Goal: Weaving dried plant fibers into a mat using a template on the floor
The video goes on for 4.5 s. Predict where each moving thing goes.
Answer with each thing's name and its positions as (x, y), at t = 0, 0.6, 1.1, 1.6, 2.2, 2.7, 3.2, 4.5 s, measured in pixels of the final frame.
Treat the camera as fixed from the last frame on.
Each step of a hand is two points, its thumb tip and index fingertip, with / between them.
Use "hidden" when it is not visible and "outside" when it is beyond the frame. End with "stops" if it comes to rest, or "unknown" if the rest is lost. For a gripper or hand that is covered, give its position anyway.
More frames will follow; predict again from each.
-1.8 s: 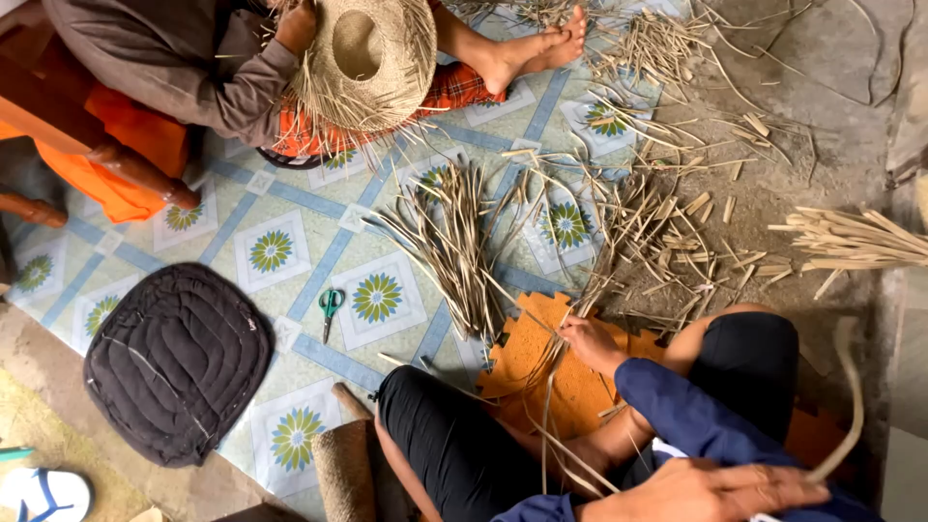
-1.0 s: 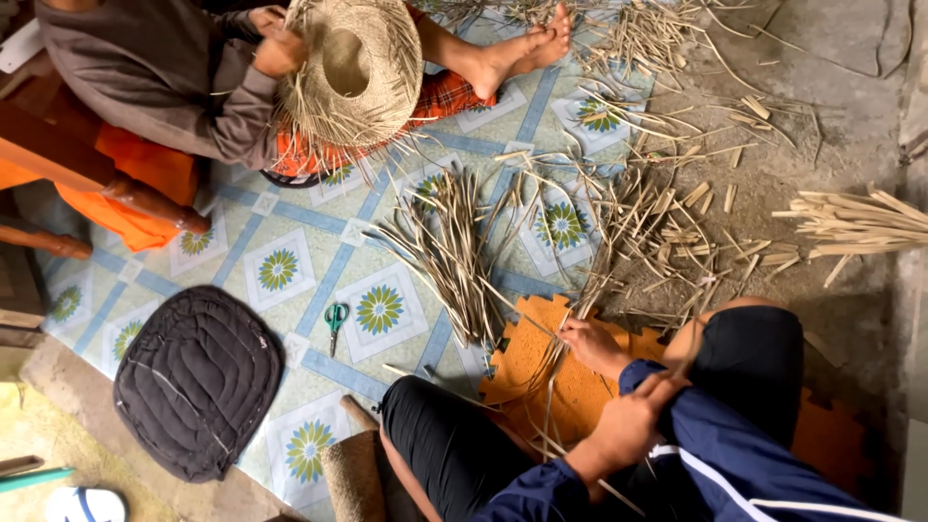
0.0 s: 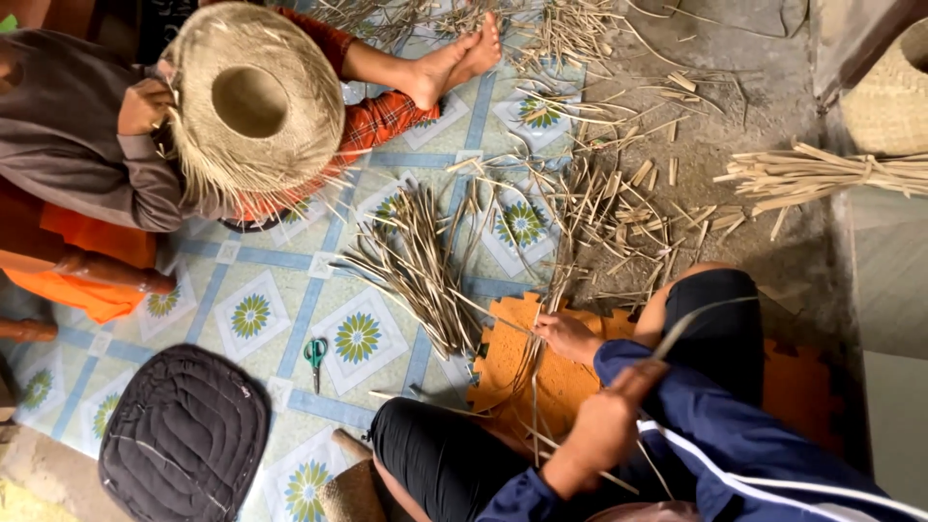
partly woven fiber strips: (538, 332) (534, 333) (531, 334) (533, 334) (524, 335) stops
single dried fiber strip: (686, 322) (531, 413) (461, 329) (288, 288) (506, 280) (517, 304) (517, 305) (514, 293)
left hand: (633, 410)/(665, 366) (538, 355)/(543, 356) (461, 272)/(449, 249) (227, 252)/(199, 239) (501, 330)/(506, 325) (520, 333)/(518, 327) (526, 339)/(522, 332) (513, 344)/(519, 339)
right hand: (544, 336)/(533, 333) (536, 335)/(536, 340) (534, 336)/(530, 336) (539, 332)/(530, 332) (530, 336)/(533, 338) (538, 344)/(528, 338) (531, 330)/(518, 330) (523, 322)/(511, 329)

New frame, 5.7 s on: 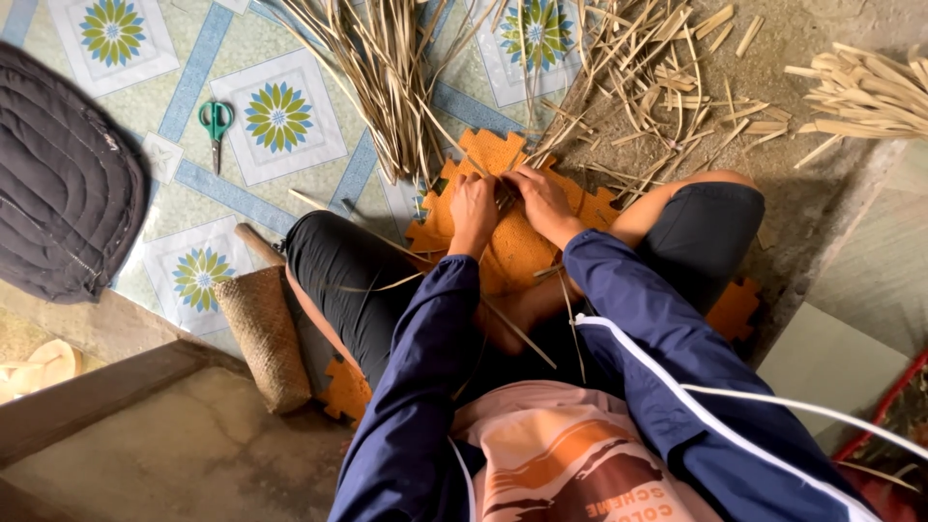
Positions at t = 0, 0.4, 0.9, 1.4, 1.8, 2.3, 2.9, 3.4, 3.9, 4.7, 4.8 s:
left hand: (492, 187)/(495, 192) (496, 195)/(498, 194) (507, 203)/(504, 195) (508, 202)/(501, 185) (508, 201)/(501, 187) (511, 201)/(504, 188) (511, 198)/(501, 184) (481, 179)/(479, 156) (480, 170)/(471, 149) (490, 184)/(491, 181) (493, 184)/(495, 183)

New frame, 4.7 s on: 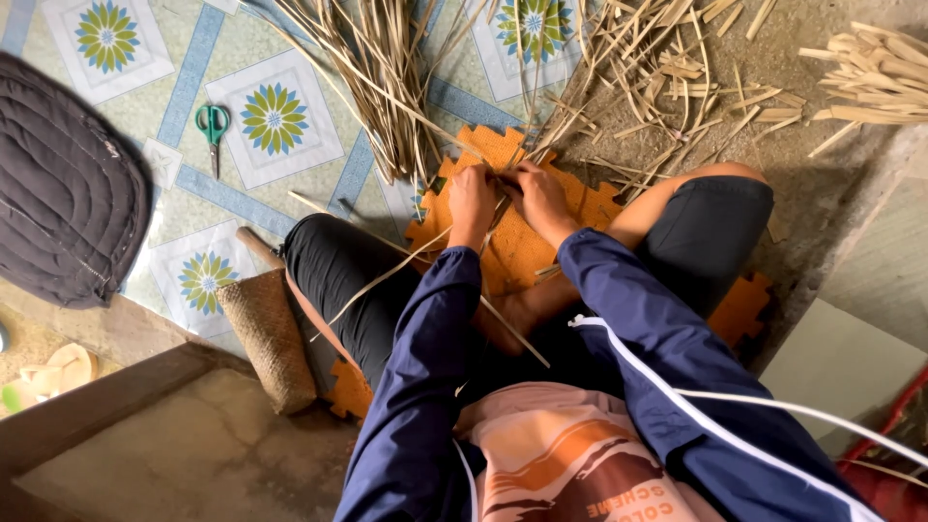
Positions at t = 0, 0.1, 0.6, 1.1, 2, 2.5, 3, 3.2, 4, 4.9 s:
left hand: (489, 182)/(490, 179) (491, 182)/(494, 181) (494, 185)/(494, 183) (493, 184)/(494, 182) (494, 187)/(495, 185) (506, 196)/(494, 179) (495, 184)/(490, 183) (494, 184)/(491, 184) (489, 186)/(497, 174) (497, 178)/(499, 177)
right hand: (502, 191)/(499, 178) (502, 189)/(499, 178) (504, 190)/(501, 177) (505, 191)/(502, 183) (505, 191)/(500, 183) (509, 187)/(503, 166) (504, 192)/(508, 183) (505, 191)/(507, 184) (514, 192)/(507, 174) (511, 191)/(513, 163)

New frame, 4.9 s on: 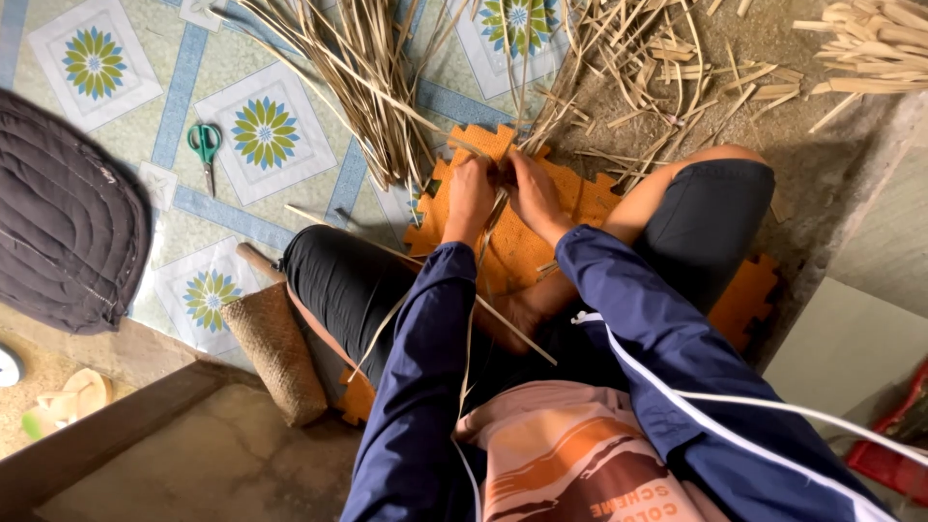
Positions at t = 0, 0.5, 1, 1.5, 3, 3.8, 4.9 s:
left hand: (489, 175)/(491, 174) (489, 174)/(492, 173) (490, 174)/(481, 157) (484, 185)/(486, 184) (498, 204)/(504, 173) (509, 189)/(510, 189) (510, 189)/(516, 182)
right hand: (503, 187)/(503, 158) (497, 185)/(500, 166) (500, 185)/(497, 175) (507, 191)/(501, 183) (544, 244)/(541, 242) (519, 191)/(526, 184) (522, 188)/(518, 177)

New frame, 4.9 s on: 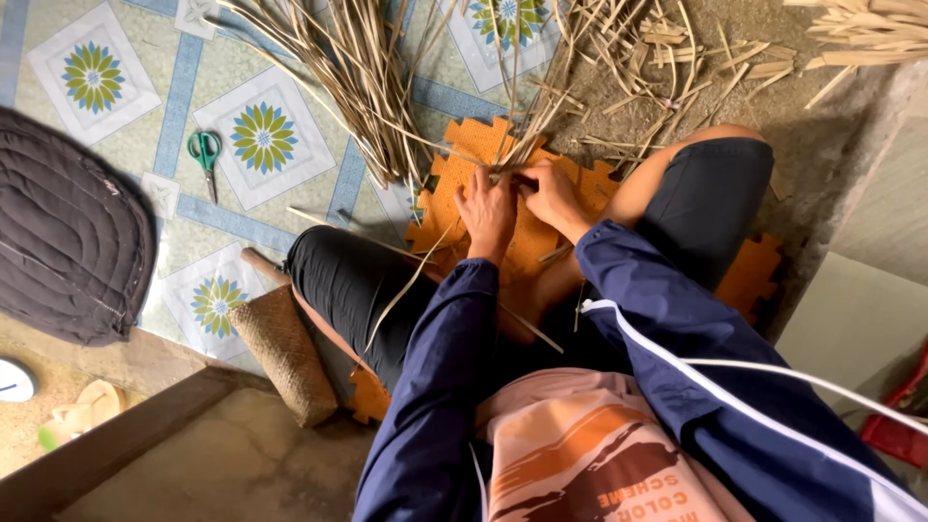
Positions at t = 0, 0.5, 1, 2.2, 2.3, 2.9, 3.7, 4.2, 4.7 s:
left hand: (506, 187)/(512, 179) (503, 184)/(510, 182) (500, 186)/(504, 187) (515, 206)/(505, 180) (518, 209)/(505, 182) (538, 201)/(514, 183) (520, 208)/(509, 188) (502, 216)/(502, 189) (486, 203)/(474, 172)
right hand: (518, 185)/(514, 174) (521, 178)/(518, 162) (518, 184)/(515, 176) (506, 178)/(496, 174) (501, 175)/(491, 175) (500, 179)/(500, 178) (502, 177)/(503, 177) (512, 192)/(497, 180) (505, 192)/(501, 178)

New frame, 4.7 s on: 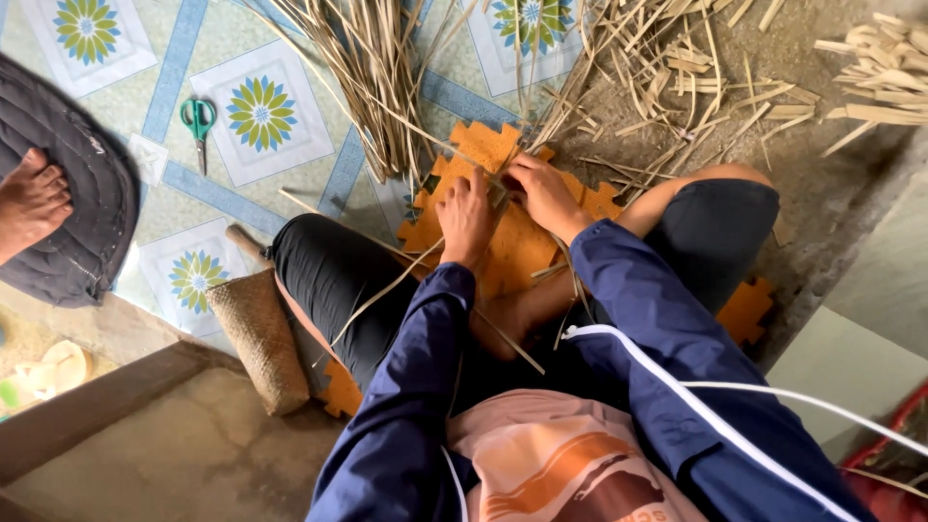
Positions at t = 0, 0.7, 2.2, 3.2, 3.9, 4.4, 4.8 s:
bundle of thin dried fiber strips: (370, 68) (370, 68) (370, 68) (370, 68) (370, 68) (325, 12) (9, 66)
left hand: (488, 203)/(480, 170) (476, 199)/(478, 170) (486, 186)/(501, 175) (442, 166)/(444, 156) (402, 140)/(328, 126) (368, 122)/(361, 128) (93, 58)/(129, 79)
right hand: (508, 195)/(507, 179) (511, 194)/(504, 170) (511, 195)/(503, 177) (503, 196)/(500, 185) (499, 177)/(491, 176) (502, 187)/(495, 184) (502, 185)/(492, 180)

